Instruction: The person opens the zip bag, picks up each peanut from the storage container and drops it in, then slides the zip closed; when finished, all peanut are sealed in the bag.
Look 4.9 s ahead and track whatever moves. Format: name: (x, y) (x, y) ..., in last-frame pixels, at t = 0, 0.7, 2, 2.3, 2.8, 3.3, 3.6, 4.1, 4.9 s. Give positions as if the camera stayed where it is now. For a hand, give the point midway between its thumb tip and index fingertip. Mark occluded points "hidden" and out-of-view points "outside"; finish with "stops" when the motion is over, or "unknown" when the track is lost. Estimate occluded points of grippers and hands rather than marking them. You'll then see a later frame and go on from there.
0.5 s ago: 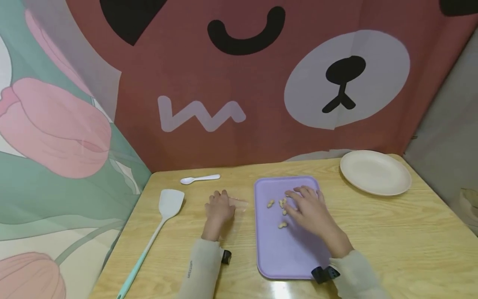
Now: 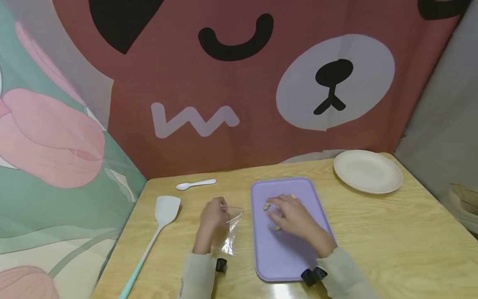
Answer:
clear plastic zip bag: (230, 228) (260, 208) (269, 197) (272, 198) (271, 199) (275, 192) (273, 199) (274, 198) (277, 194)
left hand: (229, 213) (267, 206) (269, 190) (280, 200) (278, 199) (274, 198) (276, 200) (275, 203) (263, 202)
right hand: (270, 207) (275, 207) (283, 197) (279, 200) (278, 204) (275, 203) (276, 203) (277, 204) (293, 197)

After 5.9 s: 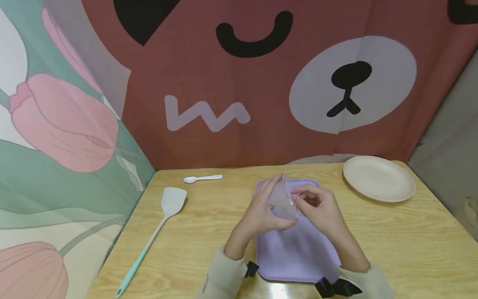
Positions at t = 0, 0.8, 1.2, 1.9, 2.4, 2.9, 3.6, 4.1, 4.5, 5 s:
left hand: (293, 197) (289, 197) (290, 197) (289, 198) (285, 199) (282, 198) (279, 195) stops
right hand: (295, 196) (296, 195) (295, 197) (292, 199) (293, 200) (292, 197) (307, 194) (305, 208) (306, 214) (306, 215)

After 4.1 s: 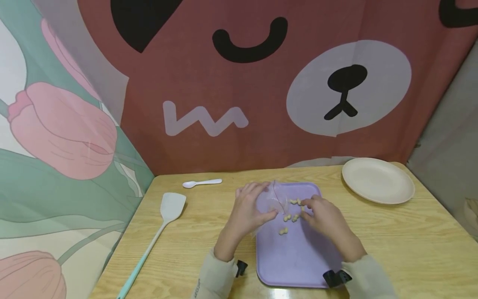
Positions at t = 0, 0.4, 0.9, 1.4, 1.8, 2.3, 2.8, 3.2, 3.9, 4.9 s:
peanut in shell: (302, 216) (304, 216) (304, 216) (305, 216) (304, 215) (303, 207) (300, 197) (292, 196) (282, 193) (273, 197)
right hand: (304, 211) (306, 218) (305, 218) (306, 217) (306, 217) (303, 209) (301, 200) (295, 199) (285, 197) (275, 201)

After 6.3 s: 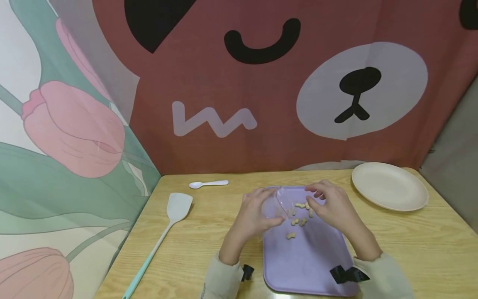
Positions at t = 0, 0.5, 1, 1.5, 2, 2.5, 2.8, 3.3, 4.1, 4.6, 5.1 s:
peanut in shell: (311, 212) (311, 212) (311, 212) (312, 211) (312, 212) (311, 212) (311, 212) (311, 201) (309, 194) (299, 186) (284, 194)
right hand: (308, 195) (314, 197) (312, 209) (313, 214) (313, 215) (312, 215) (312, 214) (312, 203) (309, 197) (301, 190) (286, 196)

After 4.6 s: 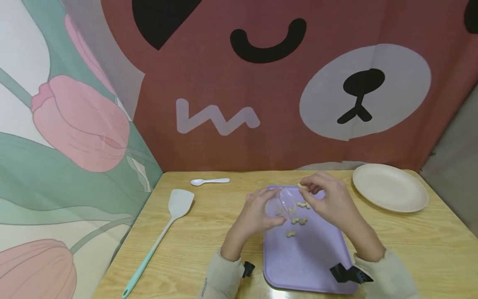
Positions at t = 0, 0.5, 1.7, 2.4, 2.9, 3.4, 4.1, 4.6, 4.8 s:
peanut in shell: (302, 186) (288, 193) hidden hidden hidden hidden hidden hidden hidden
right hand: (304, 189) (289, 195) (289, 193) (306, 191) (311, 199) (309, 206) (308, 207) (309, 205) (308, 200)

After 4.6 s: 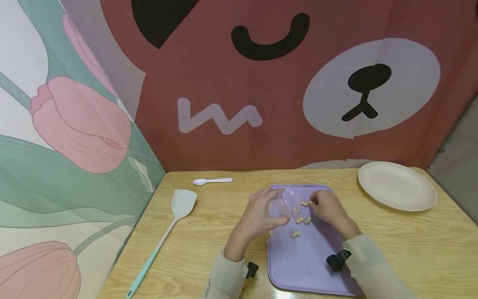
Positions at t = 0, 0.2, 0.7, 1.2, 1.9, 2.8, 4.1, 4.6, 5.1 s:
peanut in shell: (311, 203) (310, 198) (306, 187) (302, 180) (290, 186) hidden hidden hidden hidden
right hand: (313, 204) (312, 199) (308, 189) (305, 182) (291, 189) (281, 201) (304, 191) (307, 198) (302, 204)

